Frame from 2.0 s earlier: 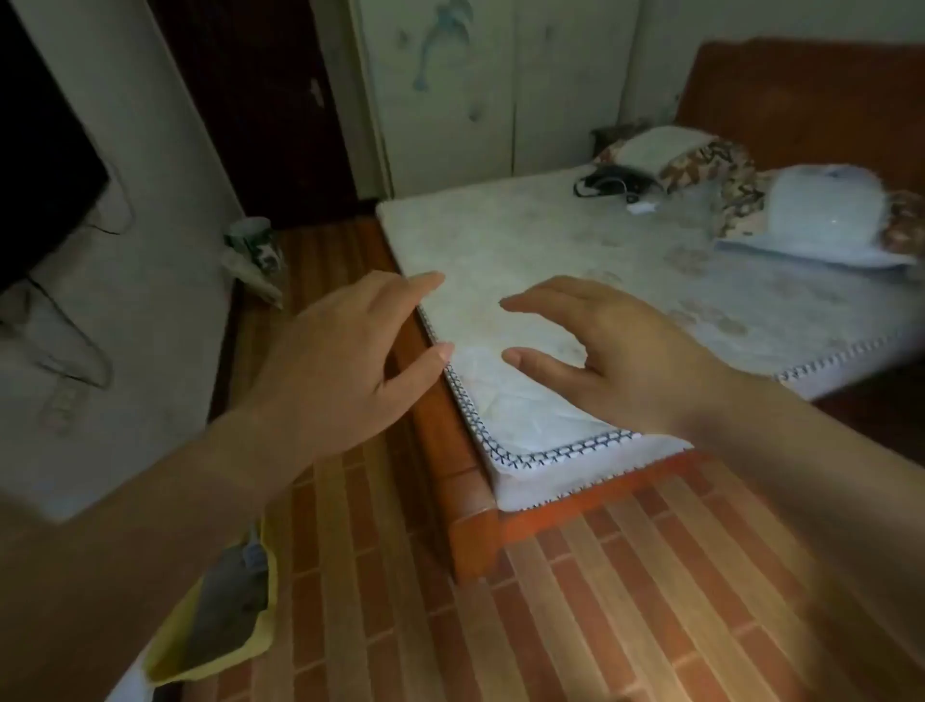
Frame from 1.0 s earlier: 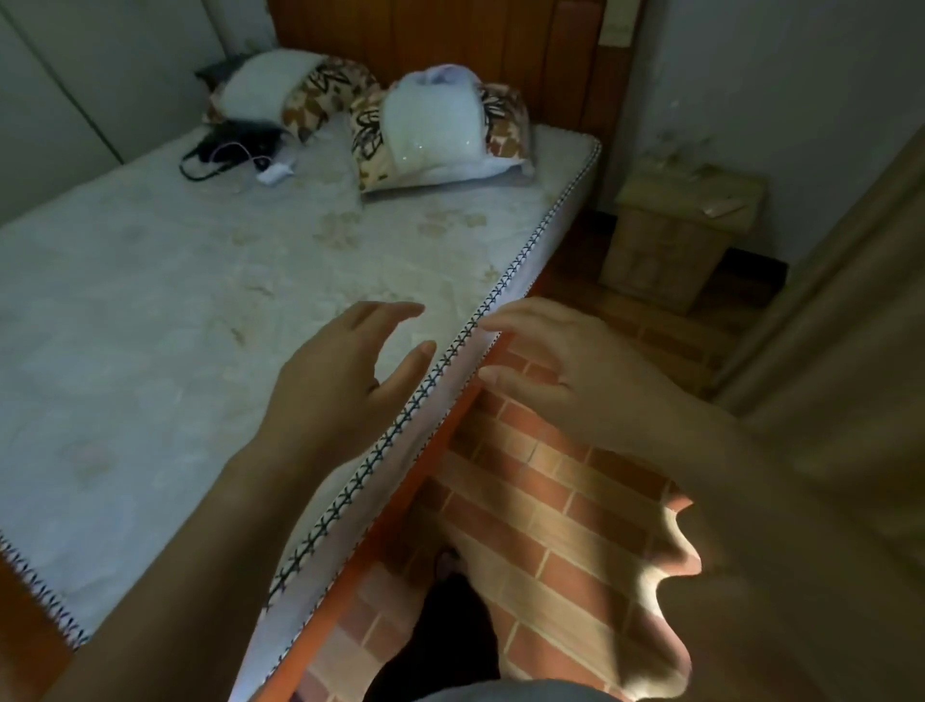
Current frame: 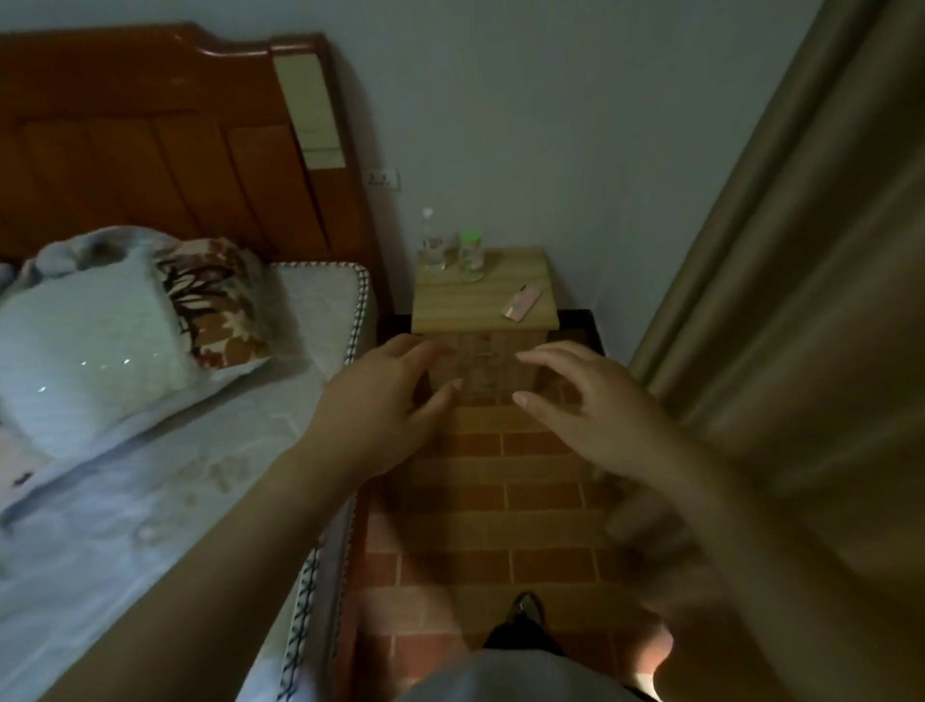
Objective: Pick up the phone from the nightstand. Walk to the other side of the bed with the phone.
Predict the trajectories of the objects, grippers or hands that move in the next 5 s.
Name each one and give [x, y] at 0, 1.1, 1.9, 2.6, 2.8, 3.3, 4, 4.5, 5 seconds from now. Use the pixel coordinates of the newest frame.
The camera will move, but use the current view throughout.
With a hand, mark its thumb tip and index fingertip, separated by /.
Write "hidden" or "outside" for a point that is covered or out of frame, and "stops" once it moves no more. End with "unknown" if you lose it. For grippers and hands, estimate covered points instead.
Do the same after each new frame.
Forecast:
pink smartphone: [522, 302] [522, 302] [522, 299] [519, 307] [521, 306] [522, 307] [512, 303] [493, 226] [422, 181]
left hand: [463, 381]/[454, 349] [492, 210]/[485, 203] [490, 307]/[484, 301] [487, 314]/[480, 307] [484, 308]/[477, 303] [482, 308]/[475, 302] [487, 307]/[478, 301] [458, 223]/[447, 219] [389, 194]/[368, 190]
right hand: [515, 393]/[509, 352] [525, 224]/[520, 213] [520, 327]/[503, 309] [504, 325]/[496, 311] [502, 320]/[494, 305] [504, 324]/[496, 315] [504, 307]/[497, 294] [476, 217]/[470, 207] [398, 172]/[383, 169]

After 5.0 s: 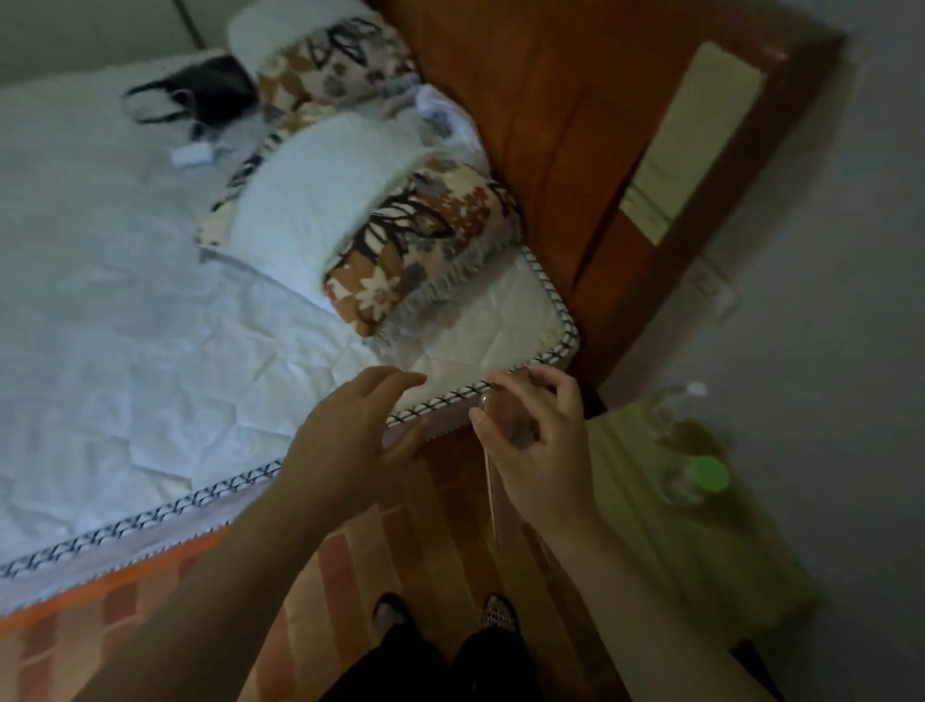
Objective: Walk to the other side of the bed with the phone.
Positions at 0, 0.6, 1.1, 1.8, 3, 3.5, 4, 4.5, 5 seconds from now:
pink smartphone: [507, 456] outside outside outside outside outside outside outside outside
left hand: [430, 419]/[431, 374] outside outside unknown
right hand: [476, 412]/[486, 375] outside outside unknown

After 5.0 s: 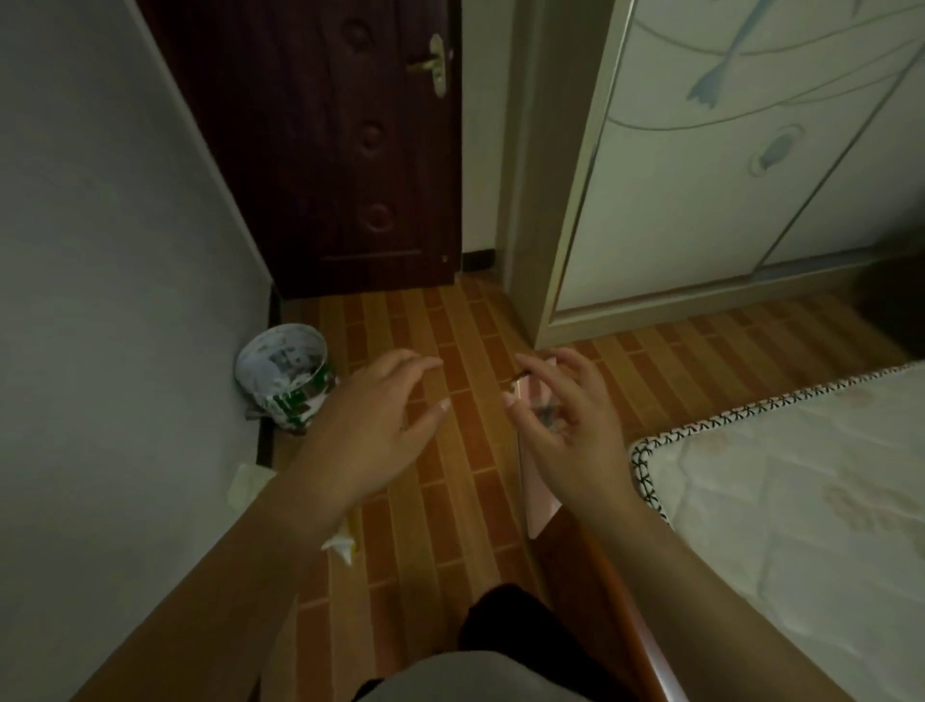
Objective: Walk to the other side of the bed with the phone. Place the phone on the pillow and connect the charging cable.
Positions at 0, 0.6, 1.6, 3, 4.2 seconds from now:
pink smartphone: [539, 450] [580, 184] [901, 134] outside outside
left hand: [450, 397]/[445, 356] [547, 154]/[550, 140] [898, 115]/[915, 113] outside outside
right hand: [508, 400]/[513, 357] [571, 157]/[578, 144] [917, 113]/outside outside outside

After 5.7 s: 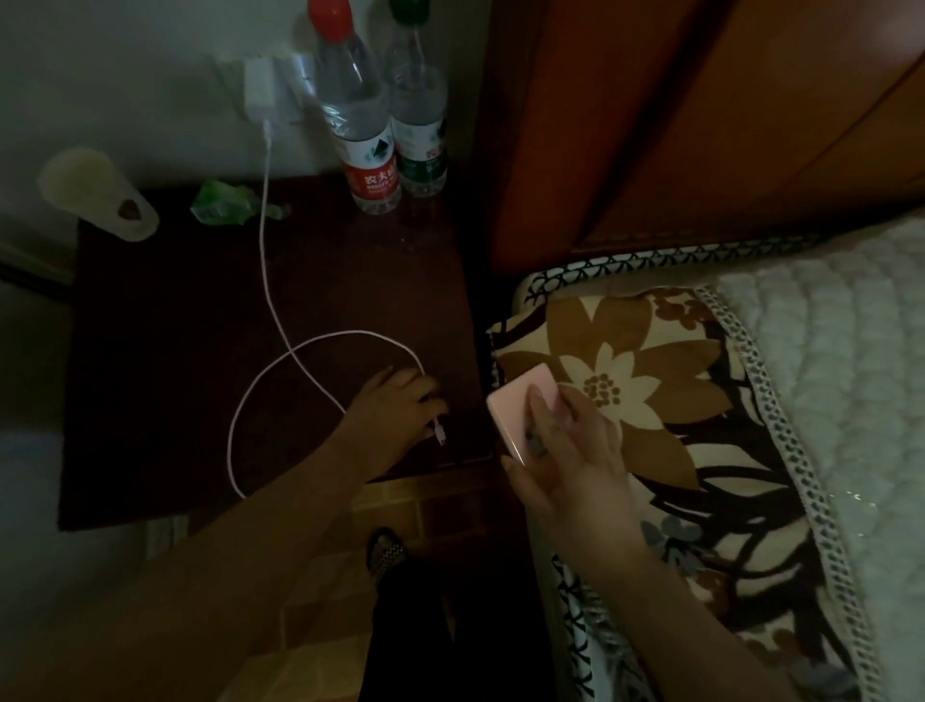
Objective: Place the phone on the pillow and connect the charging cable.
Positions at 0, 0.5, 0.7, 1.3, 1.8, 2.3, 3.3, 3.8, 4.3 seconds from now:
pink smartphone: [546, 439] [641, 419] [848, 463] hidden hidden hidden hidden hidden outside
white charging cable: [303, 369] [270, 407] [389, 554] hidden hidden hidden hidden hidden outside
left hand: [418, 445]/[431, 422] [468, 391]/[462, 379] [625, 402]/[617, 361] unknown
right hand: [506, 455]/[531, 385] [582, 446]/[626, 343] [784, 543]/[814, 337] unknown

